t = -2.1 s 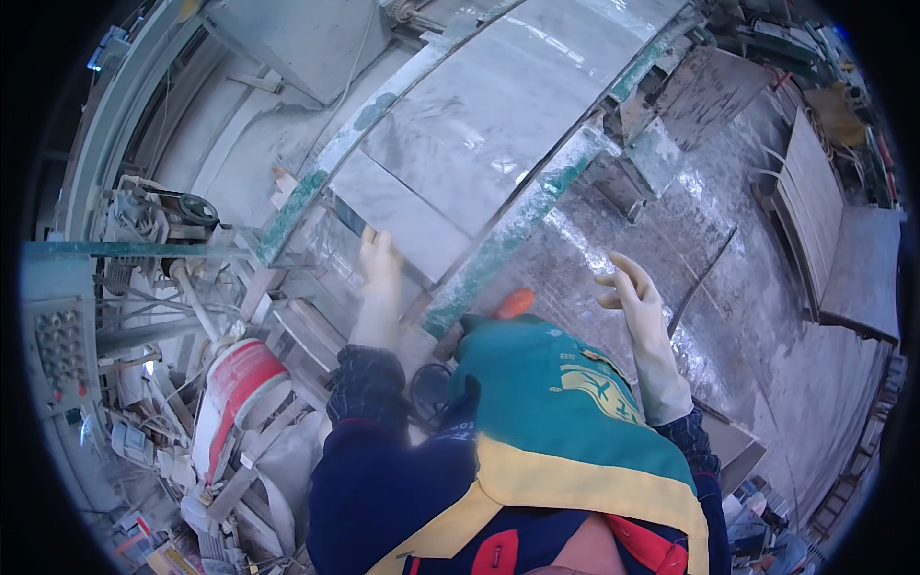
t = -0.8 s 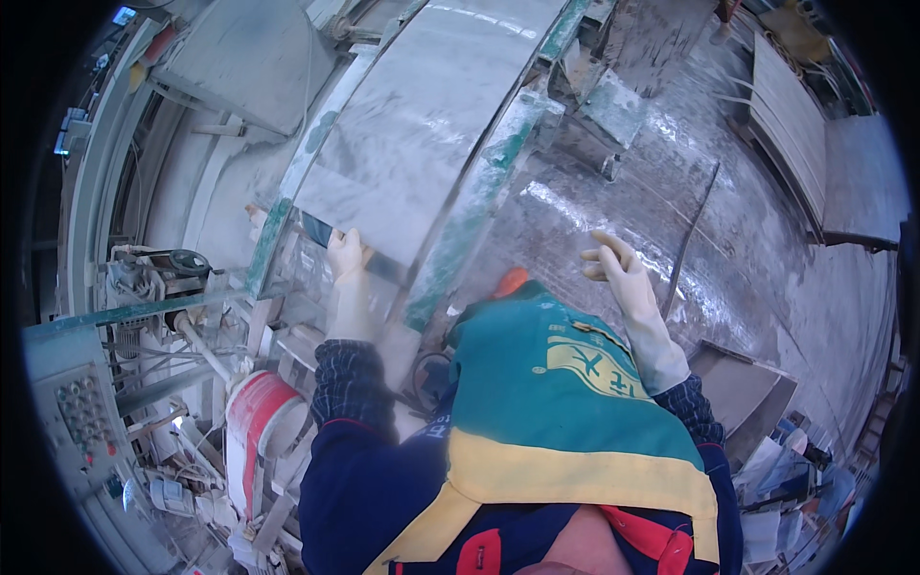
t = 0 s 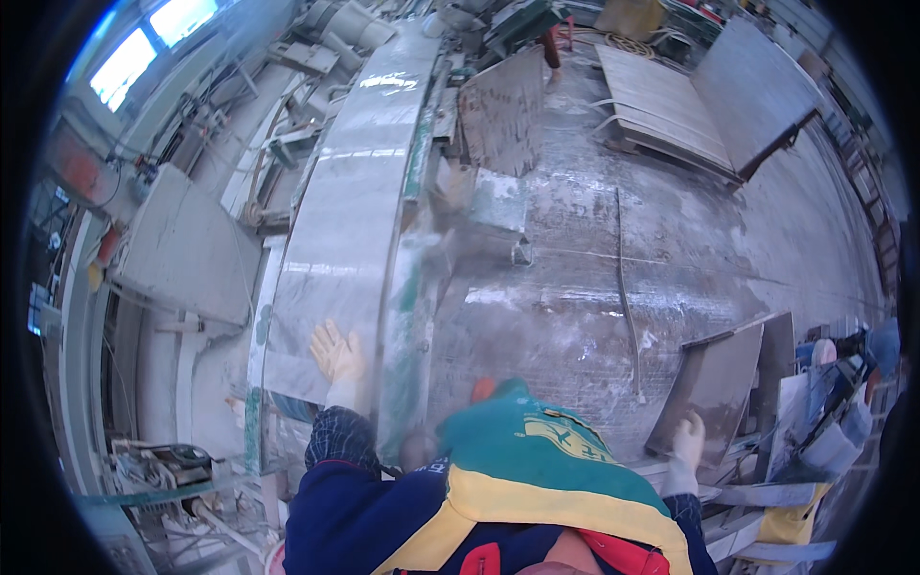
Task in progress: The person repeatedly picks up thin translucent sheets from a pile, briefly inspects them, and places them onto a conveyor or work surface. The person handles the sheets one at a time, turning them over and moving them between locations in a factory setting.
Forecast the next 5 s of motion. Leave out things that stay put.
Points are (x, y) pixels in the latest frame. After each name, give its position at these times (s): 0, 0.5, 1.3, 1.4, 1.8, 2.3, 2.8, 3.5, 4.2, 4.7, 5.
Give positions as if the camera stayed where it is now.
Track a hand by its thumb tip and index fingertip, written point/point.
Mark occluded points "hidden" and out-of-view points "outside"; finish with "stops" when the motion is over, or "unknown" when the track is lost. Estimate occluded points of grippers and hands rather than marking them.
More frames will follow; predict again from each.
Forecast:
narrow light grey marble tile: hidden hidden (708, 548) (708, 548) (716, 554) (700, 397) (401, 321) (326, 410) stops
left hand: (352, 335)/(326, 321) (430, 289)/(415, 268) (520, 326)/(521, 309) (527, 333)/(527, 317) (525, 345)/(525, 333) (605, 350)/(607, 347) (425, 334)/(420, 318) (314, 415)/(317, 414) (310, 409)/(317, 414) stops
right hand: (686, 423)/(692, 415) (686, 532)/(699, 545) (654, 545)/(673, 570) (650, 552)/(673, 572) (663, 557)/(681, 566) (675, 443)/(692, 425) (477, 379)/(457, 327) (487, 356)/(482, 333) (503, 357)/(499, 345) (486, 368)/(483, 359) (451, 370)/(445, 360)

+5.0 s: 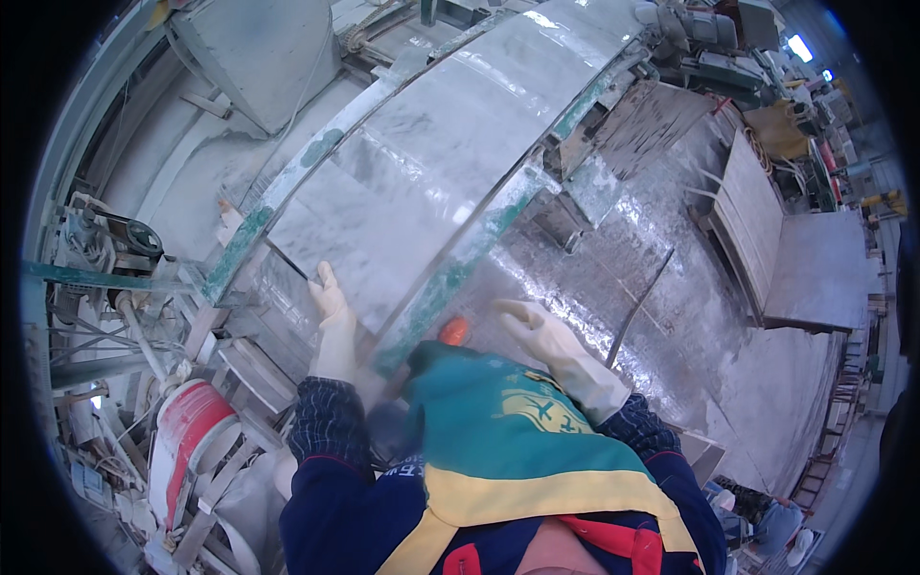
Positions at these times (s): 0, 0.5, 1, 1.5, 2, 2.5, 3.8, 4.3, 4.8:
narrow light grey marble tile: (361, 226) (361, 226) (377, 239) (391, 230) (379, 229) stops
narrow light grey marble tile: (329, 263) (341, 276) (340, 282) (355, 271) (345, 279) (340, 283) (342, 278) (338, 273) (340, 264)
left hand: (320, 261)/(317, 269) (332, 269)/(326, 280) (328, 276)/(326, 281) (332, 279)/(332, 283) (333, 292)/(330, 307) (324, 298)/(322, 306) (327, 270)/(327, 281) (320, 263)/(313, 279) (323, 256)/(311, 266)
right hand: (507, 320)/(499, 304) (452, 262)/(439, 237) (320, 193)/(320, 174) (320, 196)/(325, 180) (364, 138)/(365, 134) (361, 142)/(364, 140) (476, 234)/(468, 208) (490, 264)/(480, 237) (514, 300)/(508, 274)

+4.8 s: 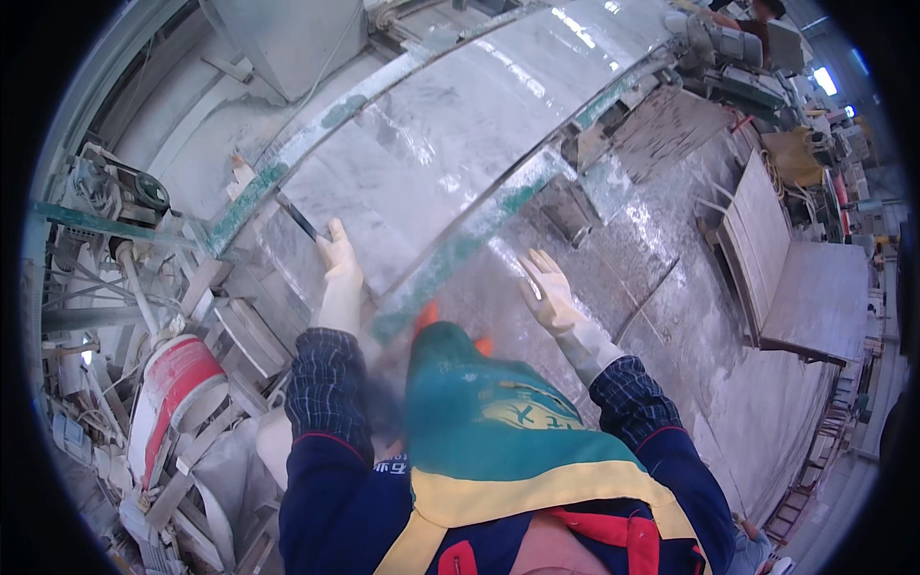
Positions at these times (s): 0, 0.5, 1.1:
left hand: (332, 218)/(319, 229) (336, 233)/(330, 246) (335, 237)/(331, 248)
right hand: (520, 281)/(516, 255) (357, 142)/(356, 124) (372, 152)/(367, 129)

